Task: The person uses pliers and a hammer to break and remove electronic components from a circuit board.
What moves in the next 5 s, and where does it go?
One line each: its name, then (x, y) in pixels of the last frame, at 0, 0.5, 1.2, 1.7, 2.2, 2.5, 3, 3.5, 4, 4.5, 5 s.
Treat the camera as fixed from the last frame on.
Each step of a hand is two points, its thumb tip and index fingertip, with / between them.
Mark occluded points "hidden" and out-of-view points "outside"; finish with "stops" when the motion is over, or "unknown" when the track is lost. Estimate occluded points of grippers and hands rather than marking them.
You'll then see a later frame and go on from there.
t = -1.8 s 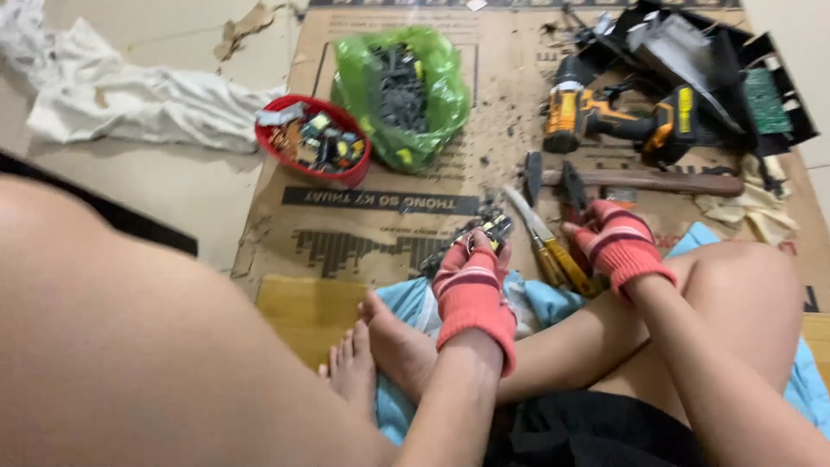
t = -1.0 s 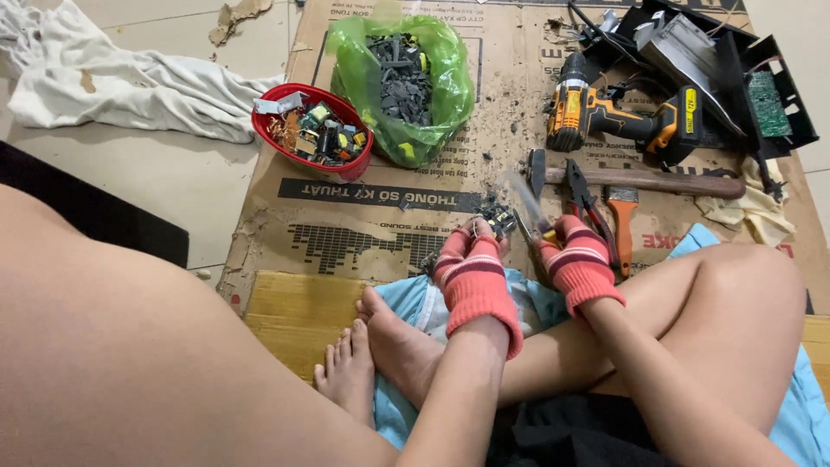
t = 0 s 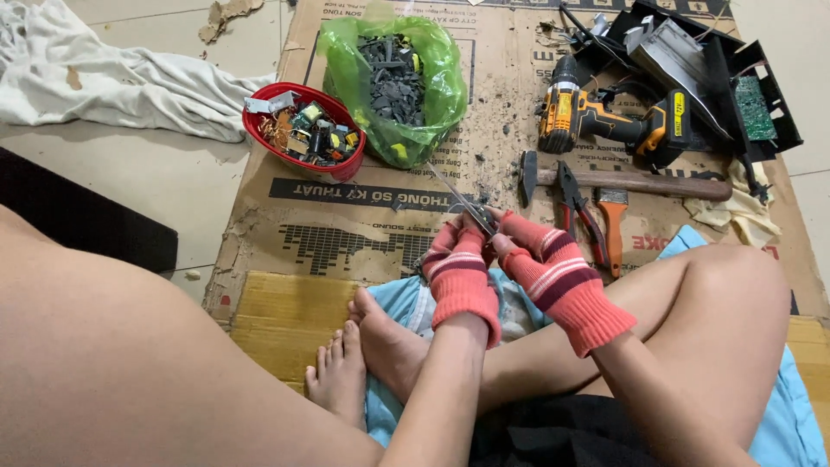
yellow-handled knife: (485, 227) (497, 215) (532, 210) (495, 208) (492, 200) (487, 199) (513, 218) (566, 182) (499, 222) (503, 209) (540, 208)
small yellow transformer component: (472, 218) (479, 203) (488, 197) (489, 197) (483, 201) (483, 201) (494, 208) (480, 206) (491, 204) (496, 212) (505, 196)
left hand: (470, 211)/(469, 210) (473, 200)/(468, 199) (473, 187)/(466, 196) (479, 193)/(473, 187) (488, 205)/(480, 187) (491, 213)/(482, 199) (488, 202)/(477, 212) (462, 205)/(459, 200) (471, 199)/(477, 211) (474, 203)/(491, 210) (498, 194)/(497, 173)
right hand: (495, 241)/(486, 225) (500, 227)/(492, 212) (538, 193)/(531, 206) (505, 222)/(499, 201) (492, 222)/(492, 208) (495, 221)/(494, 203) (520, 188)/(514, 230) (549, 193)/(564, 170) (501, 234)/(495, 203) (519, 230)/(512, 204) (548, 207)/(524, 194)

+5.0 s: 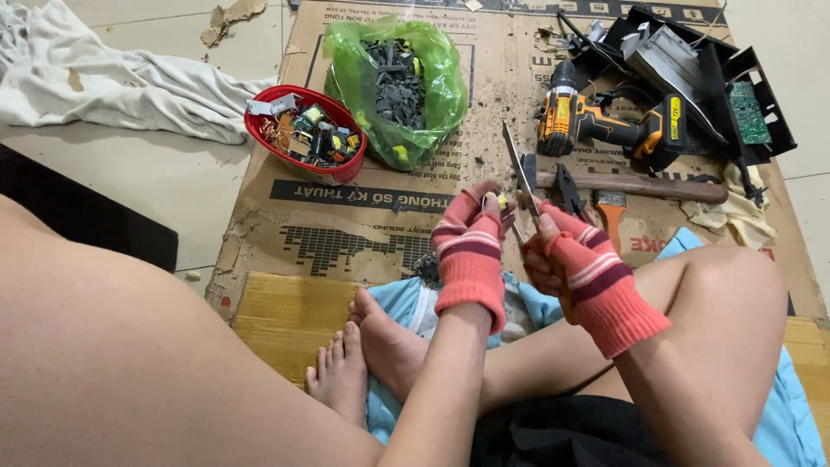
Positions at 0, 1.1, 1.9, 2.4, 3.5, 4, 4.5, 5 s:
yellow-handled knife: (534, 214) (514, 218) (565, 197) (517, 215) (578, 190) (577, 198) (569, 203) (598, 202)
small yellow transformer component: (501, 202) (502, 207) (519, 203) (506, 215) (529, 214) (521, 203) (501, 211) (544, 219)
left hand: (493, 200)/(492, 180) (519, 225)/(504, 187) (528, 207)/(512, 176) (525, 217)/(507, 184) (542, 222)/(536, 181) (538, 205)/(508, 180) (515, 208)/(488, 199) (551, 226)/(549, 207)
right hand: (543, 213)/(519, 201) (521, 238)/(518, 213) (568, 185)/(553, 180) (526, 240)/(523, 217) (550, 201)/(553, 206) (547, 180)/(559, 210) (522, 198)/(542, 221) (567, 201)/(581, 222)

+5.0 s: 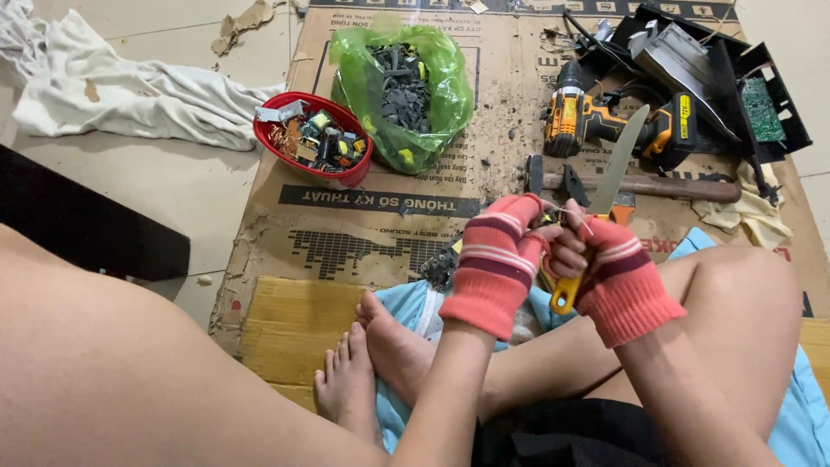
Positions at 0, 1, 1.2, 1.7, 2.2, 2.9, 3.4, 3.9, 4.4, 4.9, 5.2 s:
yellow-handled knife: (600, 205) (579, 232) (608, 209) (604, 217) (596, 226) (598, 227) (543, 232) (590, 242) (620, 245) (613, 244) (586, 224)
small yellow transformer component: (546, 223) (539, 242) (545, 229) (532, 239) (533, 244) (535, 249) hidden hidden hidden (555, 272) (549, 255)
left hand: (553, 230)/(552, 211) (566, 245)/(555, 225) (558, 236)/(550, 215) (569, 233)/(545, 252) (576, 208)/(546, 252) (573, 215)/(560, 261) (564, 222)/(554, 268) (569, 237)/(553, 285) (577, 242)/(545, 295) (562, 240)/(529, 293) (566, 222)/(542, 266)
right hand: (569, 205)/(584, 226) (554, 235)/(558, 230) (574, 211)/(575, 214) (569, 234)/(565, 229) (561, 247)/(562, 239) (555, 247)/(559, 238) (539, 245)/(534, 265) (561, 263)/(575, 292) (575, 275)/(600, 299) (574, 269)/(553, 281) (550, 236)/(583, 259)

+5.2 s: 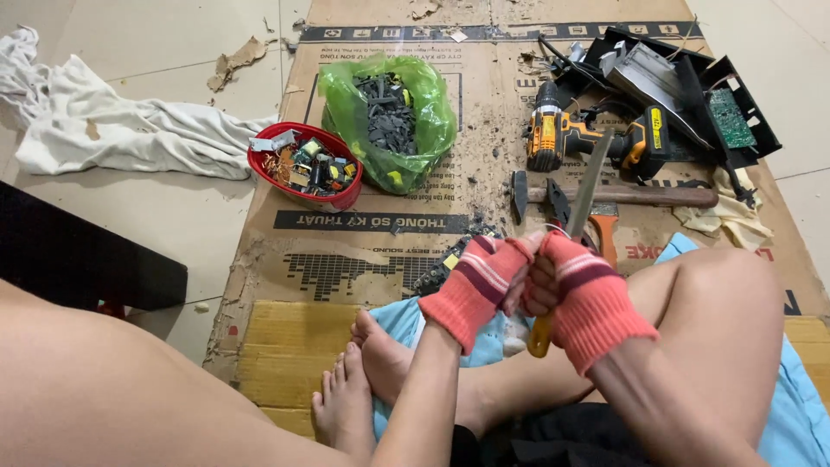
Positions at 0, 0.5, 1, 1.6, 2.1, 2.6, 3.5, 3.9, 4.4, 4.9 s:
yellow-handled knife: (573, 231) (576, 219) (582, 222) (604, 227) (586, 222) (580, 250) (568, 245) (527, 244) (506, 215) (506, 215)
small yellow transformer component: (539, 263) (527, 235) (554, 230) (524, 215) (496, 234) (413, 249) hidden hidden hidden hidden
black circuit board with yellow parts: (453, 261) (453, 261) (453, 261) (453, 261) (453, 261) (453, 261) (453, 261) (469, 250) (467, 244) (468, 241)
left hand: (551, 231)/(530, 274) (564, 233)/(555, 259) (551, 267)/(545, 257) (506, 206)/(533, 245) (478, 226)/(501, 261) (403, 247)/(431, 269) (435, 263)/(407, 252) (479, 278)/(442, 248) (477, 263)/(444, 247) (478, 261)/(444, 244)
right hand: (540, 244)/(572, 266) (545, 197)/(573, 247) (568, 196)/(591, 257) (590, 209)/(603, 259) (555, 217)/(540, 213) (544, 243)/(551, 267) (539, 261)/(541, 255) (524, 257)/(522, 244) (520, 272)/(547, 259) (543, 280)/(562, 276)

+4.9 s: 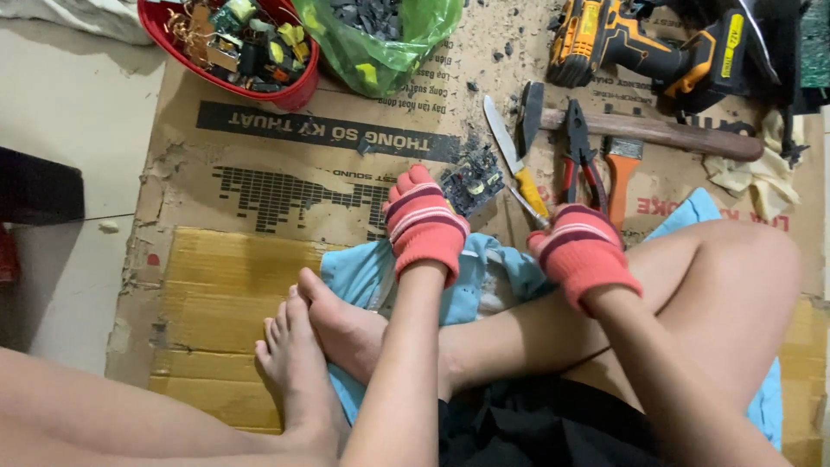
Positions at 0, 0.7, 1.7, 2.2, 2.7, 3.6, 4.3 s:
black circuit board with yellow parts: (462, 187) (467, 194) (472, 190) (473, 185) (472, 177) (475, 197) (475, 197)
wooden-handled screwdriver: (534, 215) (525, 197) (515, 197) (512, 218) (518, 201) hidden (457, 135)
red and black pliers: (580, 157) (580, 157) (580, 157) (580, 157) (580, 157) (580, 157) (588, 177)
left hand: (468, 210)/(431, 181) (475, 204)/(436, 175) (478, 211)/(436, 181) (478, 216)/(435, 185) (479, 216)/(436, 180) (532, 155)/(494, 140) (473, 102)/(477, 124)
right hand: (536, 241)/(556, 237) (538, 209)/(525, 210) (523, 210)/(524, 209) (518, 241)/(516, 225) (518, 213)/(517, 199) (502, 114)/(494, 97) (575, 220)/(611, 195)

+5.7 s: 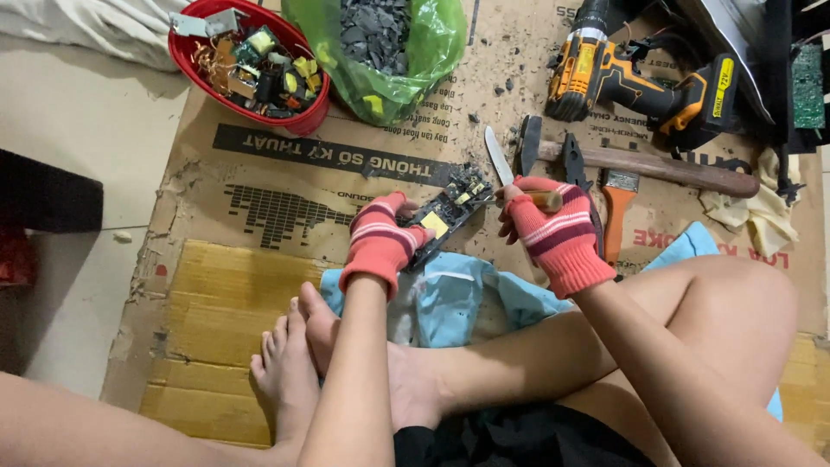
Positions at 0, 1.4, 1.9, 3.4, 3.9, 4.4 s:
black circuit board with yellow parts: (447, 214) (464, 230) stops
wooden-handled screwdriver: (529, 197) (513, 172) (500, 170) (532, 156) (526, 159) (532, 164)
red and black pliers: (576, 175) (579, 186) (614, 242) stops
wooden-handled hammer: (635, 163) (635, 163) (626, 162) (659, 207) (616, 273) (651, 236)
left hand: (425, 232)/(415, 212) (554, 158)/(537, 155) (543, 152)/(522, 169) (553, 147)/(551, 164) (548, 153)/(548, 166) (552, 157)/(552, 165)
right hand: (506, 190)/(500, 193) (559, 230)/(602, 192) (617, 182)/(622, 145) (653, 194)/(614, 240) (603, 229)/(603, 281) (595, 248)/(615, 258)

